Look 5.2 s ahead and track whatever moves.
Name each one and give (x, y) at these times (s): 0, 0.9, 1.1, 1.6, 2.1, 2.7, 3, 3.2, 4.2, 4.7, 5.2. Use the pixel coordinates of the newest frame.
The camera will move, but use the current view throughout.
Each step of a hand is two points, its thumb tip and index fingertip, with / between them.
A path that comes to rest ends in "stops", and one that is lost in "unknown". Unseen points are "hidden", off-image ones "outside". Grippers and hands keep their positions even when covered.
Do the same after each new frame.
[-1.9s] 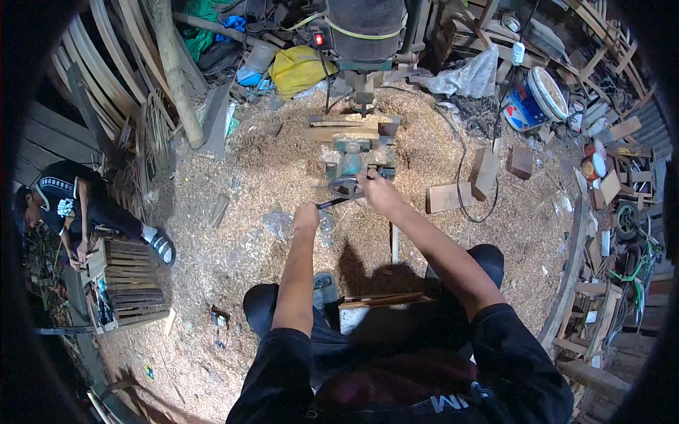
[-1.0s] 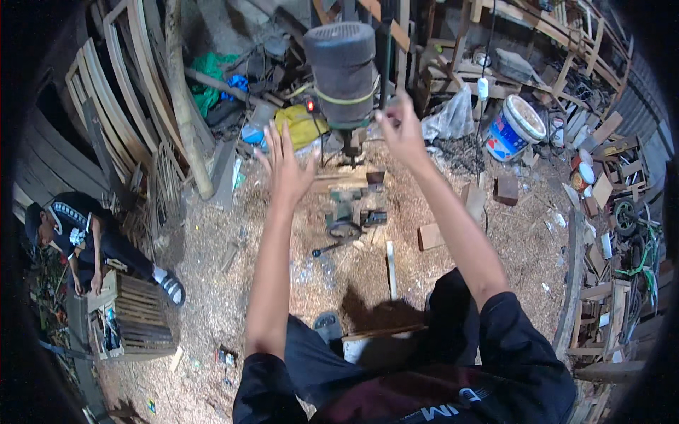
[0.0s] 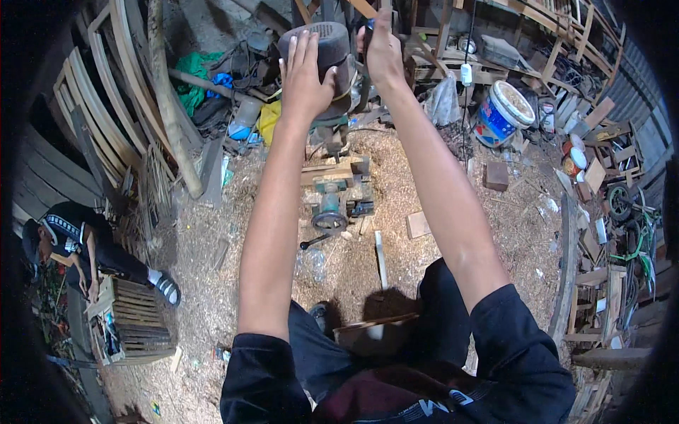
teal feed lever with black grip: (367, 69) (367, 117) (373, 129) (374, 144) (375, 158) (374, 164) (373, 168) (373, 169) (371, 145) (363, 51) (362, 46)
left hand: (333, 65)/(315, 30) (323, 158)/(307, 133) (324, 177)/(308, 154) (331, 202)/(320, 184) (332, 213)/(327, 206) (332, 213)/(327, 208) (333, 213)/(327, 207) (333, 215)/(328, 209) (309, 139)/(290, 116) (333, 63)/(295, 37) (294, 211)/(292, 207)
right hand: (383, 10)/(360, 39) (367, 135)/(370, 128) (366, 158)/(374, 152) (371, 186)/(381, 166) (377, 203)/(386, 176) (376, 216)/(385, 189) (374, 221)/(383, 197) (373, 222)/(382, 199) (370, 176)/(368, 175) outside (348, 195)/(351, 194)

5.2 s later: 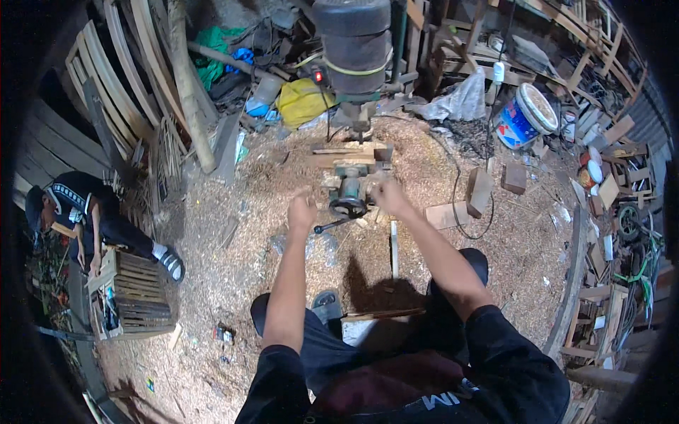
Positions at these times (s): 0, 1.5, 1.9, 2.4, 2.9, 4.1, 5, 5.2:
teal feed lever with black grip: (401, 37) (401, 37) (401, 37) (401, 36) (412, 113) (403, 134) (402, 151) (400, 151)
left hand: (312, 194)/(310, 189) (314, 160)/(308, 149) (368, 16)/outside (364, 24)/outside (346, 137)/(331, 116) (347, 202)/(347, 192) stops
right hand: (370, 182)/(373, 181) (383, 137)/(379, 132) outside outside (429, 104)/(406, 103) (385, 170)/(392, 171) (386, 193)/(390, 193) (383, 200)/(389, 200)

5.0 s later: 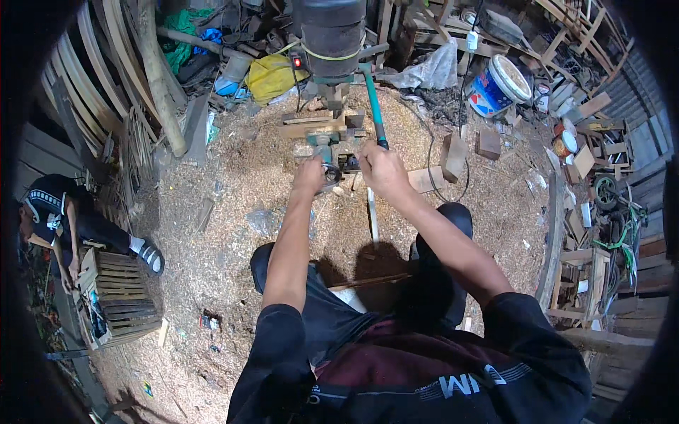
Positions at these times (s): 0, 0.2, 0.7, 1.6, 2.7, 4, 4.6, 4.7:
teal feed lever with black grip: (377, 113) (375, 114) (372, 122) (373, 113) (375, 3) (375, 3) (375, 3) outside
left hand: (323, 167)/(319, 160) (323, 168)/(319, 160) (323, 167)/(319, 160) (304, 157)/(301, 142) (288, 171)/(282, 167) (286, 193)/(283, 188) outside outside
right hand: (364, 154)/(368, 154) (360, 162)/(366, 161) (357, 176)/(361, 176) (357, 169)/(361, 169) (337, 161)/(332, 150) (333, 160)/(324, 146) outside outside

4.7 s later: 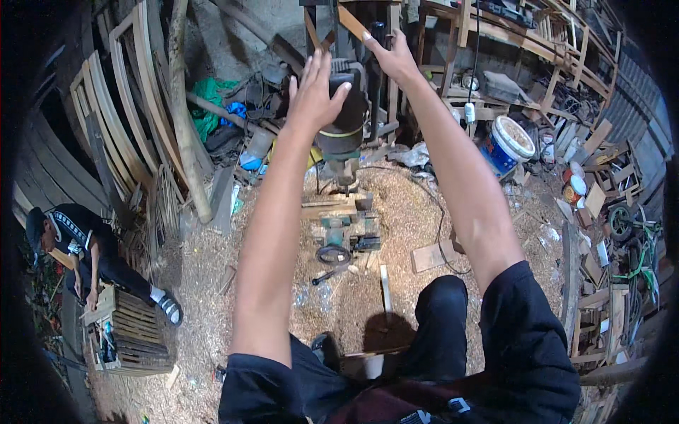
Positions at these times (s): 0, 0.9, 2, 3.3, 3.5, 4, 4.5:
teal feed lever with black grip: (377, 83) (381, 161) (382, 183) (382, 201) stops
left hand: (342, 84)/(326, 54) (334, 207)/(322, 185) (336, 247)/(330, 239) stops
right hand: (366, 34)/(391, 30) (394, 148)/(377, 158) (365, 219)/(374, 219) (367, 249)/(372, 249) (366, 248)/(372, 250) (367, 256)/(372, 258) (365, 259)/(370, 258)

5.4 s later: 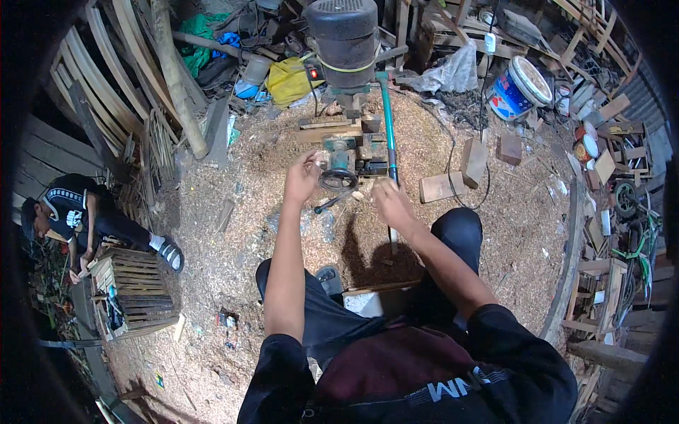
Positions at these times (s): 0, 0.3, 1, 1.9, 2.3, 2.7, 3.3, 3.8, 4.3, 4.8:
teal feed lever with black grip: (389, 127) (389, 129) (406, 38) (382, 16) (382, 16) (382, 16) (382, 16) (382, 16) (382, 16) outside
left hand: (319, 162)/(316, 150) (331, 165)/(329, 154) (332, 64)/(317, 38) (316, 118)/(297, 102) (318, 209)/(314, 205) (332, 221)/(320, 208) (329, 222)/(320, 207) (289, 116)/(284, 109) outside outside
right hand: (376, 190)/(376, 185) (388, 177)/(396, 169) (400, 17)/(405, 14) (378, 132)/(376, 128) (357, 187)/(348, 168) (357, 193)/(350, 168) (353, 193)/(347, 169) (382, 108)/(380, 102) outside outside

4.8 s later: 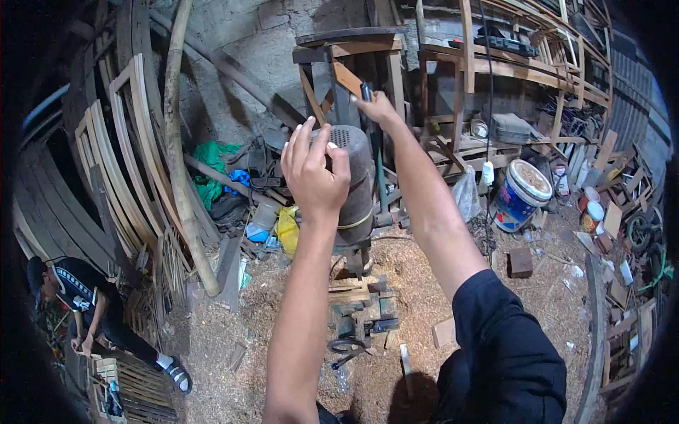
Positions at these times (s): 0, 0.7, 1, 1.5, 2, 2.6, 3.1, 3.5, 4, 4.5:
teal feed lever with black grip: (376, 148) (395, 206) (400, 251) (403, 283) (401, 284) (397, 282) (400, 285) stops
left hand: (328, 145)/(326, 124) (342, 199)/(324, 172) (343, 274)/(330, 254) (345, 317)/(338, 307) (353, 339)/(342, 325) stops
right hand: (353, 92)/(369, 93) (391, 128)/(379, 155) (405, 224)/(393, 244) (416, 305)/(407, 319) (416, 331)/(405, 334) (399, 320)/(401, 334) (401, 327)/(411, 315) (401, 329)/(412, 312) (399, 335)/(410, 315) (398, 336)/(410, 316)

